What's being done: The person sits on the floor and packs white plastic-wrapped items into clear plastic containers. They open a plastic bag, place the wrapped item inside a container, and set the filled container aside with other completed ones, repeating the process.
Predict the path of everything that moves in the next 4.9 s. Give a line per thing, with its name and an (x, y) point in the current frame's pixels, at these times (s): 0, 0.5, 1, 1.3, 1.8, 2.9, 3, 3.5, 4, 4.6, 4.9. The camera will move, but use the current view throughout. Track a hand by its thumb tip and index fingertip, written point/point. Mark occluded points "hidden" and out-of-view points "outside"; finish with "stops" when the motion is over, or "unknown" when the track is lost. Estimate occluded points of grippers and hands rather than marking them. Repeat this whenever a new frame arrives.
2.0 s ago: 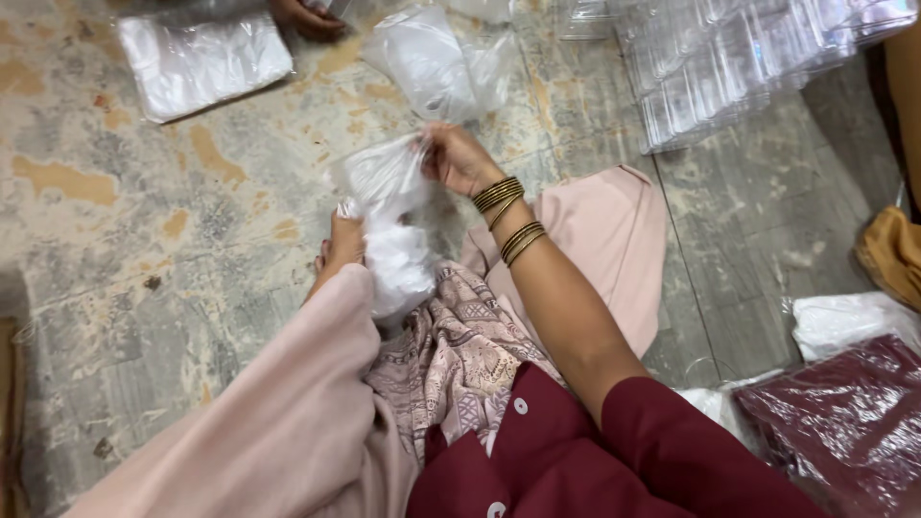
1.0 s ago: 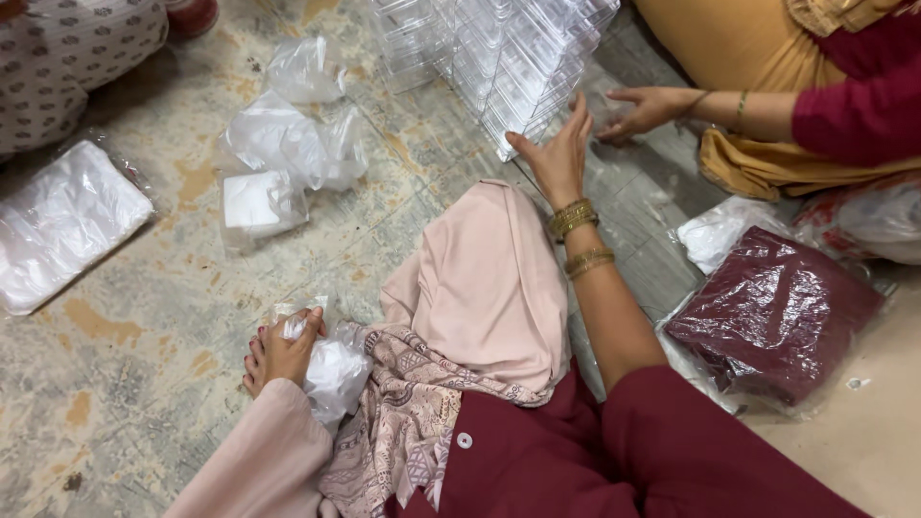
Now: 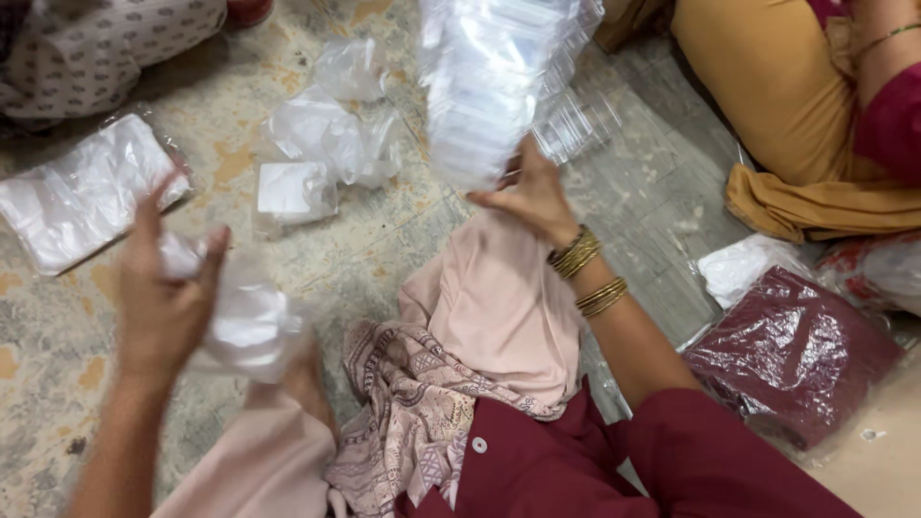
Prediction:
bunch of thin plastic bags: (247, 314) (175, 315) (181, 359) (165, 340) (237, 347) (272, 320) (272, 328) (279, 320) (251, 327) (261, 338) (266, 335)
stack of clear plastic containers: (486, 94) (317, 177) (305, 233) (312, 230) (201, 187) stops
left hand: (226, 236)/(185, 186) (230, 283)/(217, 155) (254, 325)/(251, 228) (284, 313)/(264, 231) (161, 254)/(155, 213) (217, 217)/(225, 214) (241, 218)/(236, 228) (207, 207)/(216, 226) (221, 230)/(215, 230) (182, 213)/(217, 240) (238, 231)/(233, 226)
right hand: (467, 196)/(501, 142) (366, 270)/(348, 209) (381, 287)/(349, 228) (387, 266)/(344, 223) (259, 165)/(255, 110) (264, 230)/(263, 205) (262, 218)/(263, 210) (265, 212)/(268, 221) (269, 217)/(249, 212) (261, 242)/(266, 224) (266, 209)/(273, 208)

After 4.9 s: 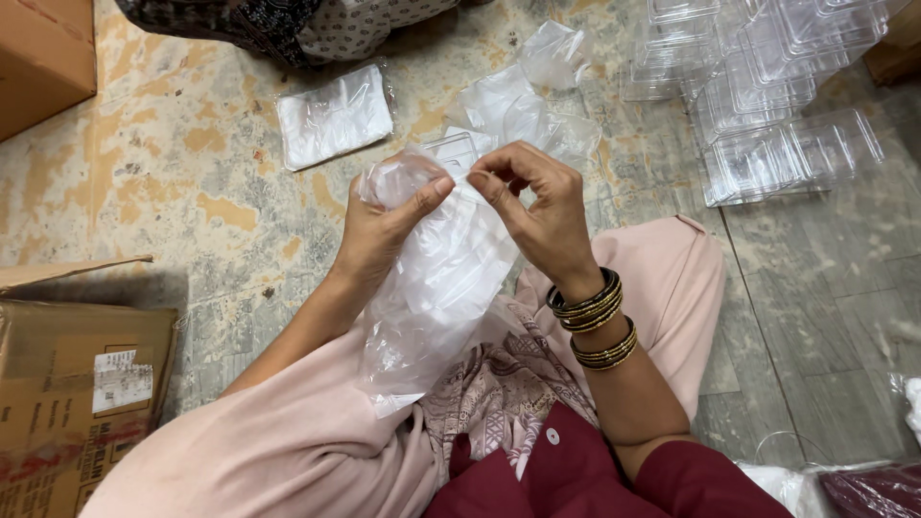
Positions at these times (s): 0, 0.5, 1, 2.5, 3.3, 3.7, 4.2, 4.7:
bunch of thin plastic bags: (435, 273) (432, 277) (421, 318) (434, 265) (423, 274) (431, 264) (416, 261) (428, 261)
plastic bag with clear container: hidden hidden (474, 204) (459, 180) (562, 192) (527, 115) stops
left hand: (446, 185)/(442, 179) (438, 170)/(433, 187) (418, 180)/(439, 201) (427, 145)/(424, 146) (411, 154)/(431, 188) (425, 167)/(438, 195) (406, 154)/(418, 178) (436, 182)/(418, 192)
right hand: (472, 174)/(477, 175) (469, 179)/(464, 187) (508, 153)/(498, 169) (483, 164)/(468, 147) (625, 135)/(612, 146) (566, 106)/(558, 104) (429, 215)/(442, 206) (452, 198)/(460, 196)

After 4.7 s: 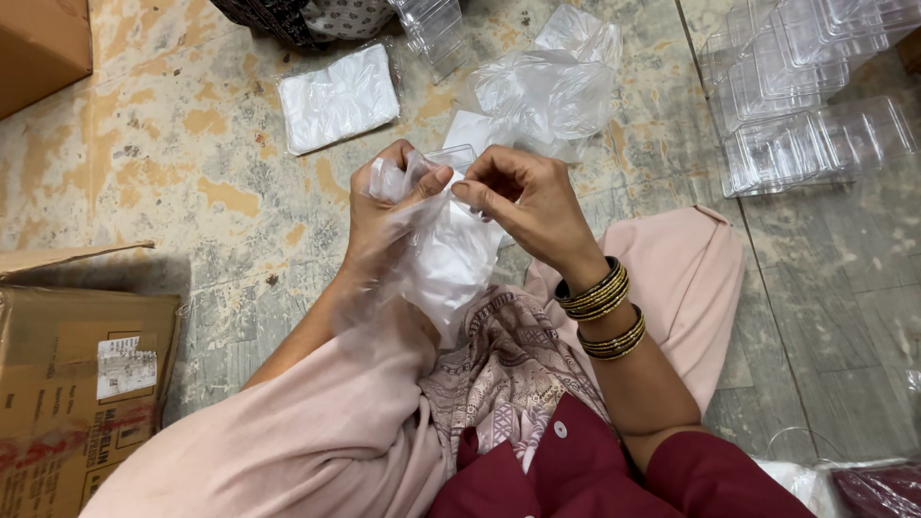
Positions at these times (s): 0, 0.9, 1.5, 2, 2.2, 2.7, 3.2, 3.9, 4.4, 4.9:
bunch of thin plastic bags: (436, 252) (435, 252) (440, 255) (440, 266) (440, 263) (438, 265) (409, 309) (415, 279) (436, 275) (428, 270)
plastic bag with clear container: hidden hidden hidden hidden hidden hidden (510, 242) (481, 226) (478, 204) (456, 212)
left hand: (446, 171)/(426, 181) (443, 172)/(437, 186) (450, 172)/(444, 179) (450, 187)/(437, 178) (445, 173)/(439, 180) (431, 172)/(439, 176) (451, 242)/(455, 236) (461, 183)/(442, 152) (431, 159)/(445, 155) (414, 166)/(422, 169)
right hand: (462, 187)/(469, 185) (464, 184)/(485, 172) (477, 156)/(476, 176) (474, 163)/(474, 173) (467, 176)/(469, 181) (470, 176)/(470, 179) (536, 201)/(521, 183) (493, 229)/(494, 196) (496, 180)/(482, 130) (469, 200)/(456, 194)

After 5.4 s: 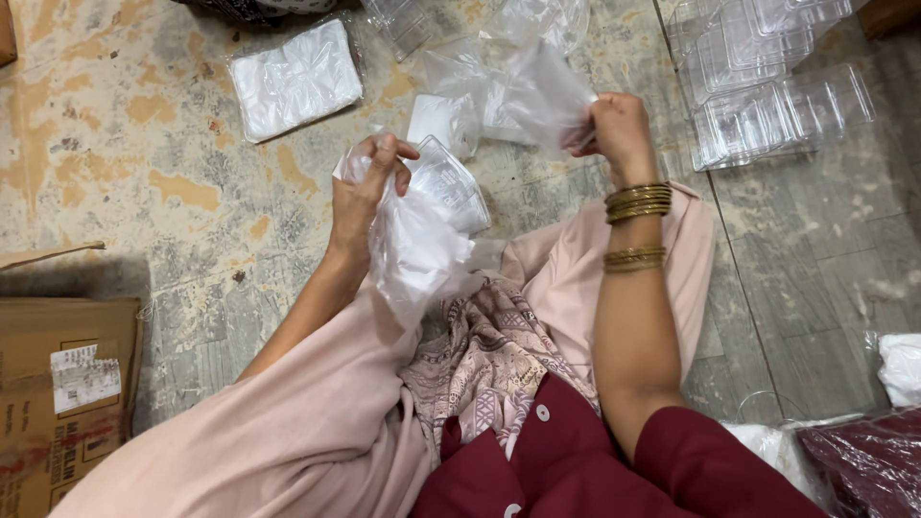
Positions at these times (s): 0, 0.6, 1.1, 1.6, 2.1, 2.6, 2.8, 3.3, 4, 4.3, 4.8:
bunch of thin plastic bags: (414, 252) (420, 237) (416, 237) (416, 244) (418, 246) (412, 249) (412, 261) (401, 291) (414, 265) (414, 262) (420, 260)
plastic bag with clear container: (544, 94) (519, 15) (519, 15) (519, 15) (519, 15) (519, 15) hidden hidden hidden hidden hidden
plastic bag with clear container: hidden hidden hidden hidden hidden hidden hidden (466, 201) (460, 211) (453, 196) (438, 188)
left hand: (391, 141)/(411, 160) (367, 140)/(415, 140) (410, 155)/(415, 148) (412, 163)/(420, 161) (411, 163)/(410, 167) (413, 168)/(417, 174) (407, 167)/(416, 177) (425, 213)/(427, 210) (418, 196)/(422, 174) (428, 178)/(405, 145) (408, 157)/(402, 133)
right hand: (591, 104)/(576, 117) (431, 166)/(433, 130) (437, 156)/(437, 161) (428, 189)/(432, 176) (440, 168)/(435, 170) (438, 171)/(434, 175) (439, 166)/(436, 173) (513, 141)/(508, 151) (492, 193)/(486, 169) (479, 183)/(477, 179) (464, 164)/(457, 140)

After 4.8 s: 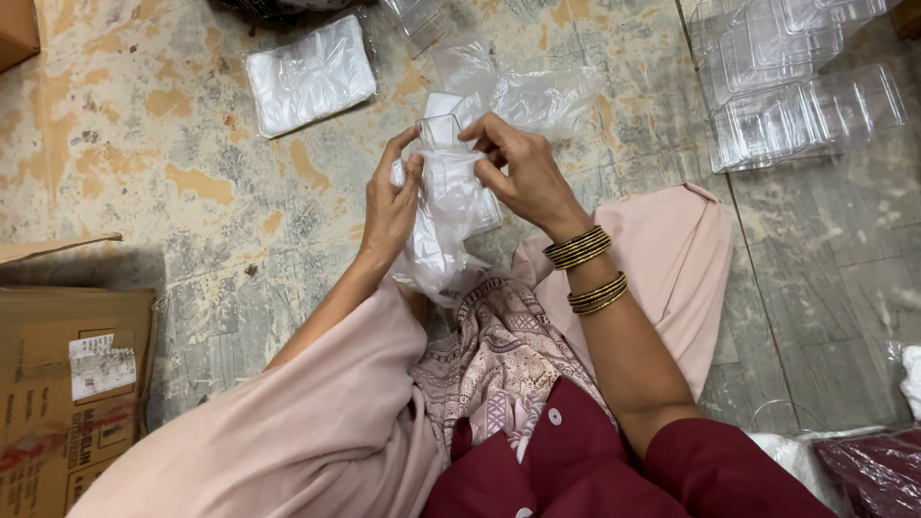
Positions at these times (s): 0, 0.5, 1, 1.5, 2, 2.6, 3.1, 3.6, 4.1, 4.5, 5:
bunch of thin plastic bags: (432, 256) (429, 256) (425, 257) (434, 269) (423, 298) (429, 226) (407, 224) (424, 231) (440, 243) stops
plastic bag with clear container: (453, 184) (448, 188) (447, 200) (490, 132) (537, 79) (538, 101) stops
left hand: (422, 153)/(416, 129) (419, 166)/(418, 176) (415, 155)/(428, 168) (427, 177)/(440, 188) (462, 236)/(461, 242) (367, 124)/(417, 136) (376, 117)/(411, 141) (375, 123)/(410, 147) (417, 149)/(423, 154) (419, 151)/(417, 161) (422, 158)/(423, 164)
right hand: (479, 161)/(472, 136) (483, 163)/(455, 138) (459, 176)/(444, 155) (548, 111)/(542, 122) (513, 107)/(537, 79) (481, 178)/(480, 118) (444, 180)/(462, 105) (428, 208)/(440, 170) (436, 173)/(462, 175) (426, 183)/(436, 168) (445, 162)/(443, 172)

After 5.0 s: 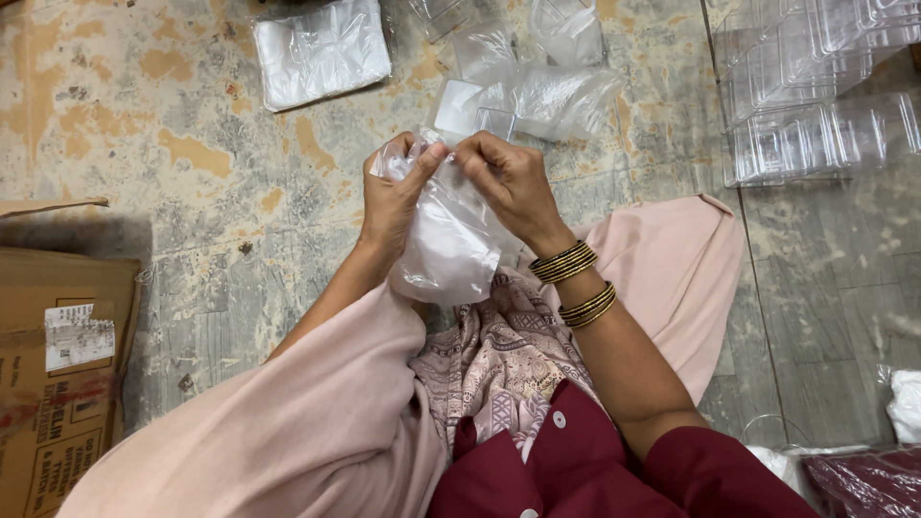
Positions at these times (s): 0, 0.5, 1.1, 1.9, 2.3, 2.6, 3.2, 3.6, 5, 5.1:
bunch of thin plastic bags: (446, 233) (451, 233) (453, 229) (452, 237) (453, 240) (454, 238) (453, 234) (456, 237) (445, 255) (437, 255)
plastic bag with clear container: hidden hidden hidden hidden hidden hidden hidden hidden (476, 174) (463, 189)
left hand: (438, 148)/(437, 154) (445, 148)/(431, 162) (432, 151)/(436, 162) (432, 150)/(432, 161) (441, 154)/(438, 160) (445, 159)/(446, 156) (436, 150)/(435, 163) (444, 164)/(443, 169) (453, 174)/(448, 174) (451, 178)/(446, 179)
right hand: (462, 154)/(458, 164) (463, 155)/(463, 163) (460, 149)/(458, 153) (460, 156)/(459, 157) (456, 159)/(454, 155) (464, 151)/(467, 154) (452, 166)/(454, 162) (461, 160)/(466, 159) (517, 139)/(490, 110) (497, 155)/(472, 145)

